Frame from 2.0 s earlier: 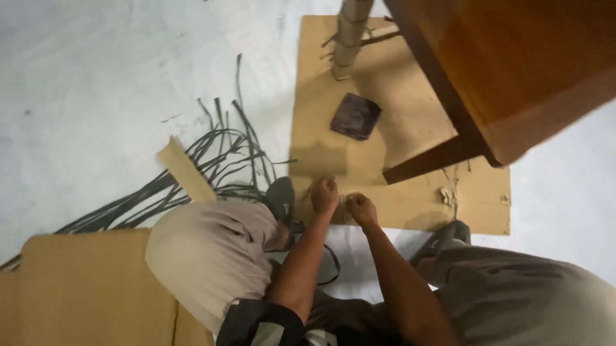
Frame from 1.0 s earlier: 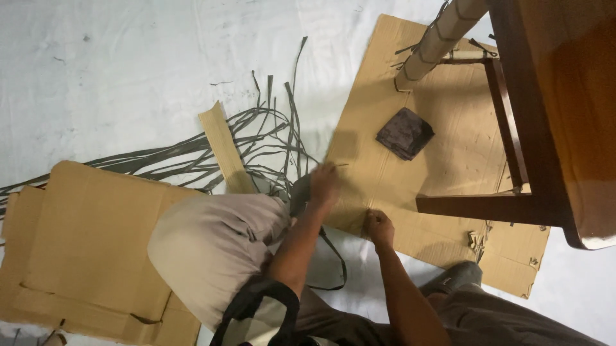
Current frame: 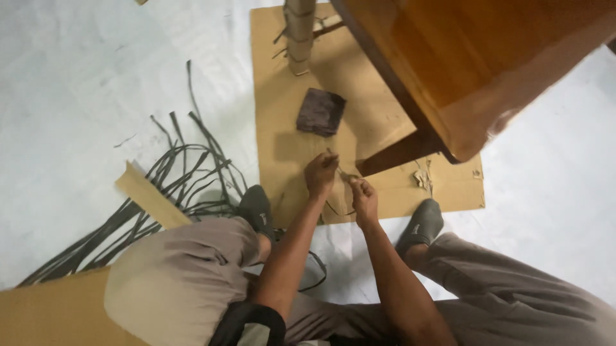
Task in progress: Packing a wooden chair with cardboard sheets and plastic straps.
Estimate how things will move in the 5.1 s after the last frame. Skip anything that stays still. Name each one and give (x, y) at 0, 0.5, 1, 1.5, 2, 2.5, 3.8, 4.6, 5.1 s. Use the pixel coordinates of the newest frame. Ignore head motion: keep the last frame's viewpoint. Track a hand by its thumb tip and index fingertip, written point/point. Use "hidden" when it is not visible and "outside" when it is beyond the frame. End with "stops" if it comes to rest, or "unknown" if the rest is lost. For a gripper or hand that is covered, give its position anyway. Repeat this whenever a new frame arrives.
narrow cardboard strip: (153, 199) (153, 199) (153, 199) (153, 199) (149, 214) (216, 133) (398, 154) (411, 158) (413, 155)
black plastic strap: (341, 173) (349, 186) (290, 188) (266, 203) (270, 207) (262, 212) hidden (420, 190) (404, 152)
left hand: (337, 162)/(337, 158) (320, 164)/(319, 158) (286, 181)/(278, 182) (228, 211)/(227, 206) (206, 229)/(197, 226) (229, 210)/(218, 207) (405, 169)/(387, 145) (426, 173)/(403, 143) (416, 171)/(403, 143)
right hand: (353, 179)/(352, 187) (361, 187)/(360, 191) (292, 186)/(291, 183) (260, 204)/(262, 204) (265, 206)/(266, 207) (253, 177)/(250, 175) (400, 179)/(403, 170) (445, 163)/(437, 155) (415, 164)/(419, 158)

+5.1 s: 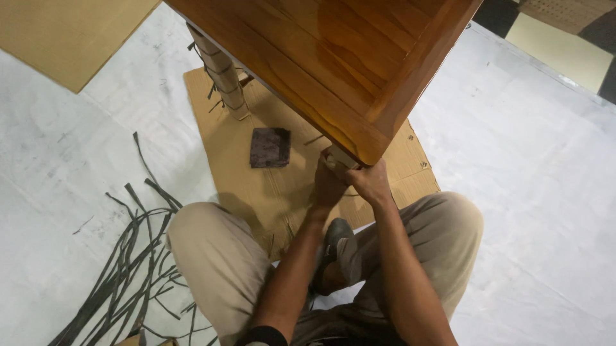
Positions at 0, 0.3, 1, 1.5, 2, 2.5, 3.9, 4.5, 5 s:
narrow cardboard strip: (342, 159) (337, 166) (336, 172) (341, 160) (330, 159) stops
black plastic strap: (332, 159) (335, 165) (320, 149) (331, 166) (344, 166) (340, 170) (337, 177) (333, 174) (332, 169)
left hand: (357, 170)/(338, 149) (329, 149)/(332, 132) (308, 150)/(314, 151) (318, 170)/(325, 164) (337, 174)/(339, 170) (339, 178)/(338, 177) (330, 187)/(330, 180) (326, 182)/(327, 184) (320, 164)/(332, 166)
right hand: (342, 167)/(344, 161) (333, 159)/(344, 157) (335, 164)/(343, 153) (337, 161)/(351, 152) (349, 162)/(361, 162) (345, 174)/(349, 166) (338, 181)/(339, 181) (343, 180)/(337, 177) (339, 175)/(337, 177)

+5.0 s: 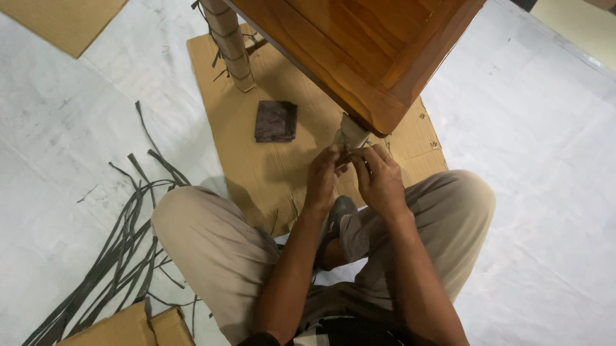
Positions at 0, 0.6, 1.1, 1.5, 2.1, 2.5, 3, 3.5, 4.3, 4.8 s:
black plastic strap: (346, 151) (352, 149) (348, 149) (354, 144) (354, 139) (355, 142) (352, 146) (361, 140) stops
left hand: (335, 145)/(346, 148) (345, 146)/(349, 148) (348, 158)/(346, 150) (340, 151)/(340, 150) (335, 136)/(333, 147) (338, 152)/(350, 143) (345, 157)/(349, 154) (343, 151)/(362, 140) (350, 144)/(357, 139) (351, 142)/(358, 137)
right hand: (355, 157)/(353, 158) (359, 153)/(360, 151) (357, 159)/(354, 159) (373, 148)/(377, 146) (379, 143)/(382, 145) (372, 158)/(369, 151) (356, 154)/(353, 144) (359, 150)/(358, 147) (365, 145)/(368, 143) (359, 148)/(358, 145)

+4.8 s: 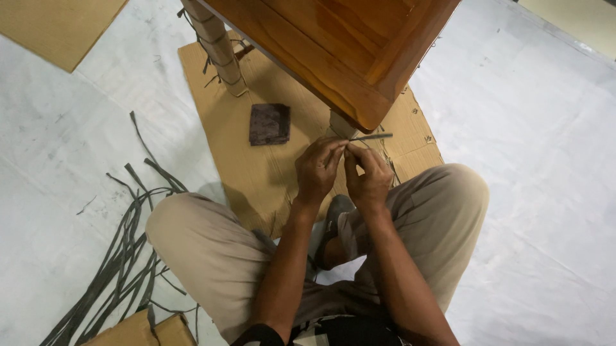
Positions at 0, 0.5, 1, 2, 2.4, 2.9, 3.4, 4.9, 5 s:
black plastic strap: (350, 140) (345, 142) (345, 144) (347, 149) (338, 145) stops
black plastic strap: hidden hidden hidden hidden hidden (215, 203) (215, 203) (305, 170) (311, 167)
left hand: (341, 144)/(347, 139) (345, 147)/(345, 146) (342, 139)/(342, 141) (338, 141)/(341, 139) (313, 160)/(314, 159) (278, 189)/(278, 192) (240, 213)/(231, 209) (304, 205)/(307, 208) (304, 198)/(305, 197)
right hand: (350, 150)/(349, 147) (346, 155)/(345, 147) (346, 156)/(349, 150) (345, 162)/(345, 162) (319, 184)/(320, 181) (291, 218)/(294, 217) (276, 230)/(280, 225) (320, 179)/(324, 186) (328, 181)/(332, 190)

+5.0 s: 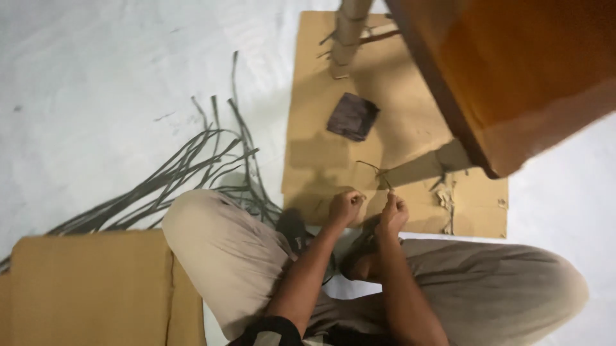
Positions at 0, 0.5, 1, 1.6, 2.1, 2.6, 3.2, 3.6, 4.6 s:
black plastic strap: (379, 172) (442, 209) (447, 190) (431, 195) (414, 182) stops
left hand: (362, 199)/(363, 198) (406, 154)/(401, 150) (423, 153)/(428, 149) (407, 171)/(407, 169) (414, 178)/(410, 179) (417, 186)/(412, 182) (411, 191)/(411, 189) (413, 187)/(413, 185) (402, 162)/(410, 172)
right hand: (392, 193)/(391, 202) (483, 183)/(476, 196) (450, 172)/(455, 180) (451, 179)/(448, 182) (426, 181)/(424, 185) (425, 180)/(424, 183) (418, 183)/(421, 184) (420, 188)/(420, 186) (423, 182)/(423, 190)

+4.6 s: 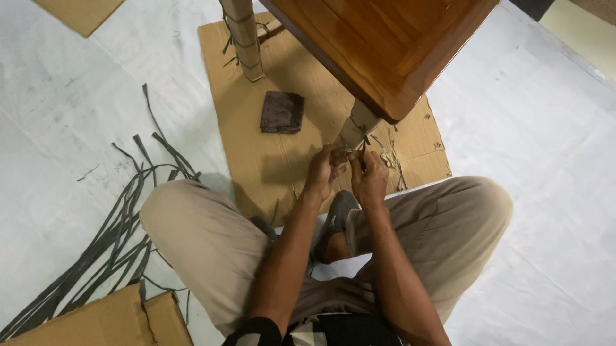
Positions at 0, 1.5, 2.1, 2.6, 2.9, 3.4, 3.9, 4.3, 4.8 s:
left hand: (331, 143)/(343, 150) (343, 155)/(342, 157) (339, 151)/(336, 153) (337, 144)/(334, 152) (340, 149)/(342, 148) (341, 160)/(345, 156) (342, 143)/(344, 144) (349, 144)/(346, 147) (346, 146)/(347, 145)
right hand: (351, 155)/(354, 162) (360, 155)/(365, 158) (366, 153)/(369, 155) (371, 151)/(370, 151) (363, 155)/(363, 152) (352, 156)/(351, 150) (352, 152)/(352, 148) (351, 152)/(350, 150) (354, 152)/(350, 158)

